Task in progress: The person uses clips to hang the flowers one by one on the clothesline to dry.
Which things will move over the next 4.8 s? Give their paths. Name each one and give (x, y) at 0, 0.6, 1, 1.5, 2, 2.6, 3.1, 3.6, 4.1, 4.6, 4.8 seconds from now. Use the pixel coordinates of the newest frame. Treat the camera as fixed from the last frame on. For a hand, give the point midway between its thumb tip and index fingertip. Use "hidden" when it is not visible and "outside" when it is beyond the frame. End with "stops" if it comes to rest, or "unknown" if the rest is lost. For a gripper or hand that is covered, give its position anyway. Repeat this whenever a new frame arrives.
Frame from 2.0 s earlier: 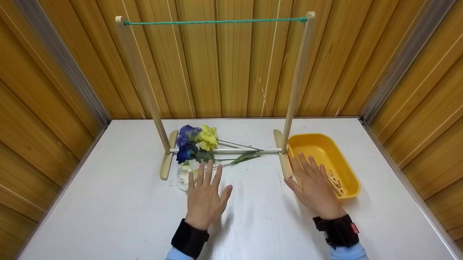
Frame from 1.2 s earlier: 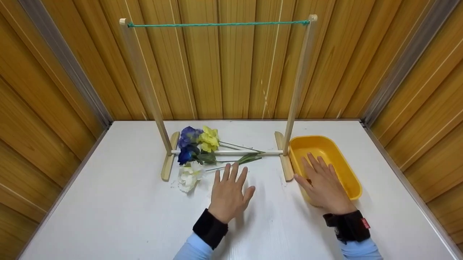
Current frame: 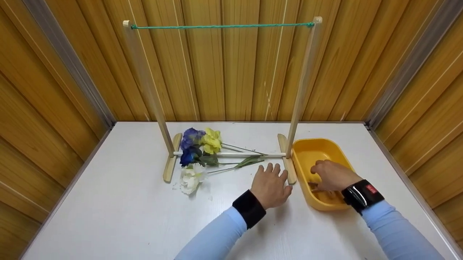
pink clothespin: (315, 186) (314, 176) (312, 169) (311, 159) (290, 153) (270, 164) (266, 168) (267, 170) (273, 168) (277, 166) (278, 166)
left hand: (293, 181) (293, 183) (293, 182) (288, 175) (276, 164) (270, 169) (271, 172) (272, 173) (256, 173) (235, 177) (233, 178)
right hand: (317, 185) (319, 192) (316, 189) (314, 169) (291, 160) (273, 169) (271, 171) (272, 173) (276, 173) (280, 170) (281, 170)

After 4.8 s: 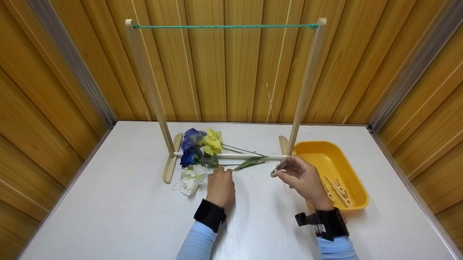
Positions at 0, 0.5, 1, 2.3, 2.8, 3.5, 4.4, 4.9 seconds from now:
white artificial flower: (193, 179) (194, 184) (195, 188) (208, 184) (231, 188) (266, 193) (277, 192) (276, 190)
left hand: (234, 180) (233, 183) (237, 183) (246, 167) (248, 164) (248, 165) (243, 183) (243, 182)

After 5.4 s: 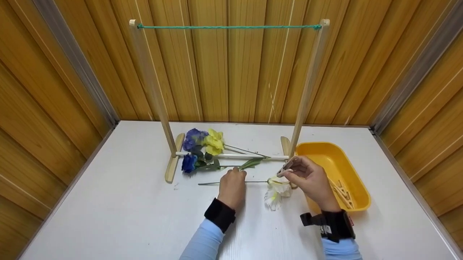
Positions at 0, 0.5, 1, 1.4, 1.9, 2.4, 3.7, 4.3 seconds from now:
white artificial flower: (276, 191) (276, 191) (276, 191) (276, 191) (274, 194) (271, 193) (261, 183) (268, 165)
pink clothespin: (285, 168) (285, 168) (285, 168) (285, 168) (285, 169) (286, 170) (296, 146) (318, 93)
left hand: (244, 181) (243, 181) (233, 182) (234, 186) (233, 183) (235, 168) (260, 138) (278, 114)
right hand: (288, 173) (288, 173) (289, 173) (289, 173) (289, 173) (290, 173) (298, 151) (320, 100)

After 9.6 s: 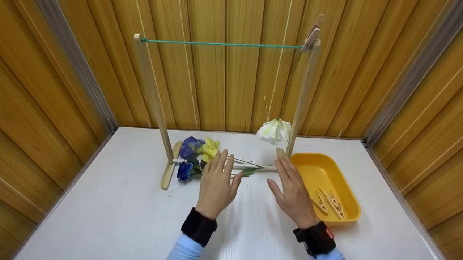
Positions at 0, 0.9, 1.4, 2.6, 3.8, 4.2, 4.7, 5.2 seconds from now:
beige clothespin: (320, 206) (320, 206) (320, 206) hidden (314, 205) (313, 193) (300, 175) (275, 177)
left hand: (240, 167) (241, 182) (245, 185) (284, 188) (295, 198) (293, 197) (288, 190) (276, 185)
right hand: (276, 173) (277, 182) (284, 181) (314, 181) (317, 208) (316, 197) (301, 182) (278, 185)

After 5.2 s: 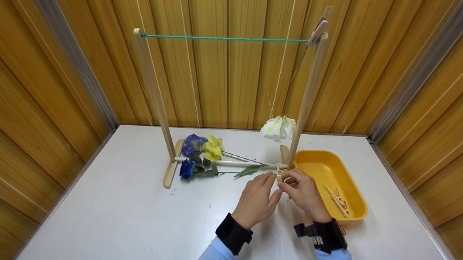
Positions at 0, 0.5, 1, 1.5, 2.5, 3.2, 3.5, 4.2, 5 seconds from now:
blue artificial rose: (195, 170) (195, 170) (195, 170) (195, 170) (195, 170) (196, 174) (196, 175) (208, 182) (256, 190)
left hand: (281, 184) (280, 183) (279, 184) (282, 185) (239, 177) (237, 184) (238, 187) (253, 184) (262, 166)

